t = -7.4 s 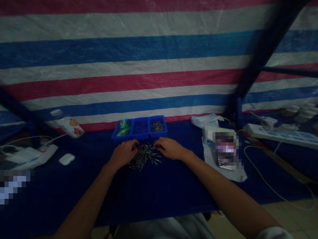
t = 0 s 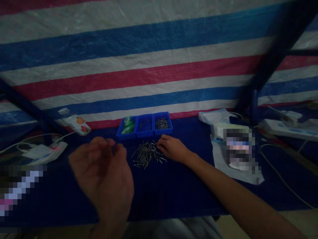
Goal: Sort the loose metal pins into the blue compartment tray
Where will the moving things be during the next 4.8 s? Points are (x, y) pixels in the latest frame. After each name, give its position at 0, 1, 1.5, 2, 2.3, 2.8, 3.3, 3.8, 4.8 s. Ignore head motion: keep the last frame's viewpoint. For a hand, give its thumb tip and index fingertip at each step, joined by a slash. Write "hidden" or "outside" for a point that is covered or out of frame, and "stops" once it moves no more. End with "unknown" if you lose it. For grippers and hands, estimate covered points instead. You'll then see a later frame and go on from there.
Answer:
metal pin: hidden (165, 129) (164, 133) (170, 139) (168, 126) hidden hidden hidden hidden
left hand: (120, 140)/(108, 129) (134, 136)/(138, 135) (129, 137)/(134, 136) (134, 139)/(138, 137) (135, 139)/(139, 137) (142, 143)/(145, 140) stops
right hand: (160, 146)/(158, 147) (164, 131)/(163, 127) (168, 127)/(164, 130) (171, 129)/(175, 137) (168, 126)/(167, 126) (164, 144)/(158, 143) (171, 141)/(163, 140) (167, 140)/(162, 139) (160, 140)/(157, 141)

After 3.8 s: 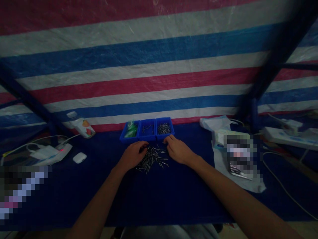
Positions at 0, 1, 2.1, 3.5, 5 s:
metal pin: hidden (158, 144) (168, 134) hidden hidden
right hand: (169, 145)/(164, 144) (163, 144)/(159, 146) (168, 130)/(168, 135) (168, 145)/(162, 145) (166, 138)/(165, 139)

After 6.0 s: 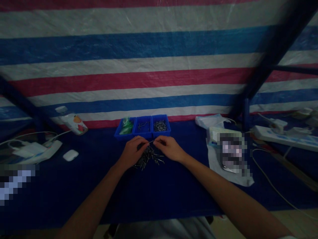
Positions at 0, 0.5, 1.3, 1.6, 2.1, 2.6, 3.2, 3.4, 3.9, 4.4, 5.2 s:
metal pin: (151, 142) (149, 144) (153, 132) hidden hidden hidden hidden hidden hidden hidden hidden
metal pin: hidden hidden hidden hidden hidden (150, 143) (150, 142) (151, 145) (148, 140) (160, 130) hidden
left hand: (149, 143)/(149, 144) (151, 146)/(150, 150) (136, 134)/(137, 133) (137, 141)/(141, 139) (144, 142)/(146, 138) (149, 145)/(151, 144) (148, 143)/(149, 145) (148, 144)/(148, 147) (147, 143)/(146, 146) (147, 143)/(147, 145) (149, 145)/(150, 146)
right hand: (154, 142)/(153, 143) (153, 150)/(146, 145) (154, 133)/(153, 136) (160, 144)/(155, 143) (163, 147)/(155, 147) (158, 145)/(150, 144) (152, 143)/(152, 143) (152, 146)/(153, 144) (154, 143)/(148, 141) (162, 129)/(163, 132) (164, 142)/(160, 141)

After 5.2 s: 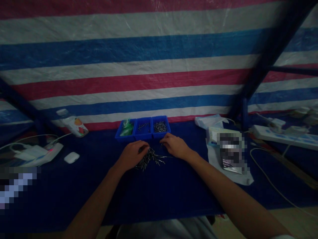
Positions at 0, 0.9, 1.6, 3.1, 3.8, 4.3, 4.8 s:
right hand: (165, 143)/(160, 142) (162, 147)/(157, 146) (161, 137)/(159, 132) (248, 189)/(243, 173) (227, 170)/(231, 156) (245, 180)/(239, 169) (247, 179)/(241, 171)

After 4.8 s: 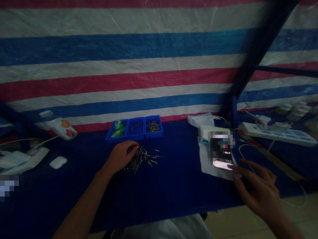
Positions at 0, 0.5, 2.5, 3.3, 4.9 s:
right hand: (235, 175)/(230, 168) (224, 170)/(227, 154) unknown

